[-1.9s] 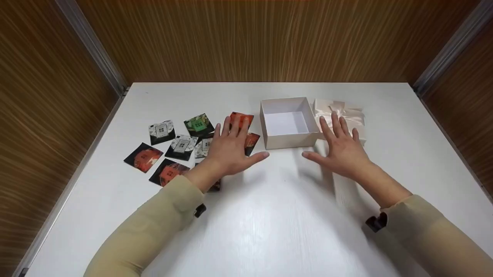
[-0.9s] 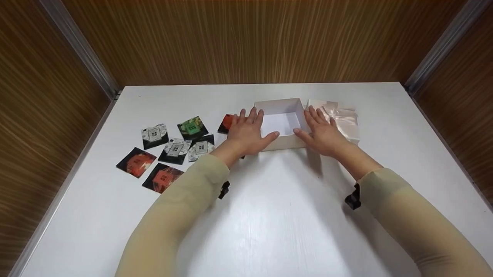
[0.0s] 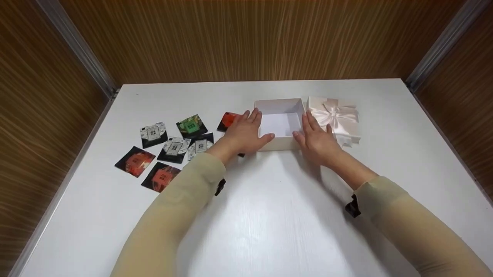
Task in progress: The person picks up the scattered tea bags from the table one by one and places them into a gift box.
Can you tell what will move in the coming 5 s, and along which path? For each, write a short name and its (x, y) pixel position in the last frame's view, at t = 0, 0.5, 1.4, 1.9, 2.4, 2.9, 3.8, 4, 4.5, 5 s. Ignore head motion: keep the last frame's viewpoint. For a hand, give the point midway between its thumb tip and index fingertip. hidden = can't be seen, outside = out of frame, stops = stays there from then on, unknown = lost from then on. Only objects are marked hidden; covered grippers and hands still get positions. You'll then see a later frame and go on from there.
open cream gift box: (280, 125) (280, 127) (280, 134) (279, 138) (279, 143) (279, 148) (280, 157) stops

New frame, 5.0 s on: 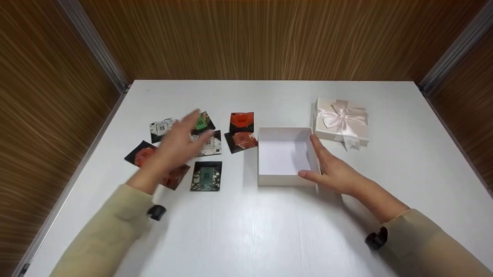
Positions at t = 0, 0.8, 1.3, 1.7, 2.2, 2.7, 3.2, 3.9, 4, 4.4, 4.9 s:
red and black tea bag: (141, 155) (141, 155) (144, 155) (144, 155) (144, 154) (140, 153) (150, 130) (217, 119) (227, 119) (261, 125) (281, 138)
left hand: (211, 118) (141, 136) (146, 148) (146, 149) (147, 149) (143, 146) (148, 126) (217, 111) (228, 111) (264, 115) (284, 133)

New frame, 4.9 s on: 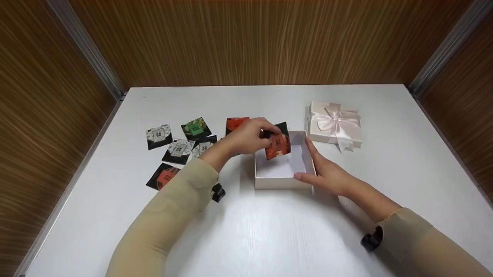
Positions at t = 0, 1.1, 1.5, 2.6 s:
red and black tea bag: (276, 142) (291, 154) (290, 154) (289, 157)
left hand: (279, 137) (295, 145) (292, 144) (220, 121)

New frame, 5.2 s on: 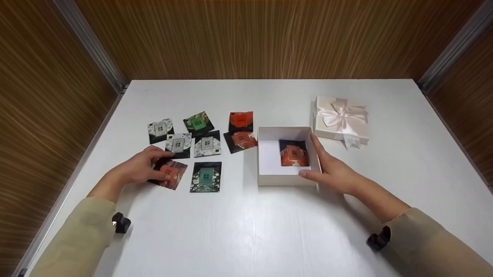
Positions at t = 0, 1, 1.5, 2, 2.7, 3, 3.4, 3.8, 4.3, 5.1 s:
red and black tea bag: (169, 174) (166, 170) (168, 148) (209, 126) (274, 132) (285, 140) (290, 145) (293, 149) (294, 151) (295, 154)
left hand: (178, 164) (169, 157) (171, 138) (210, 122) (276, 128) (289, 137) (295, 141) (297, 147) stops

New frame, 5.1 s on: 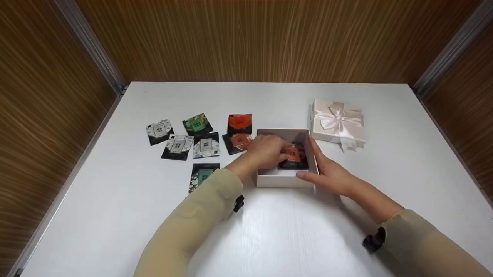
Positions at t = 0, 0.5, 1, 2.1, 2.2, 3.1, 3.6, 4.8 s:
white and black tea bag: (159, 132) (159, 132) (159, 132) (161, 130) (161, 129) (160, 130) (153, 134) (226, 110)
left hand: (294, 152) (276, 125) (205, 113) (162, 126) (163, 127) (162, 130) (153, 131) (227, 108)

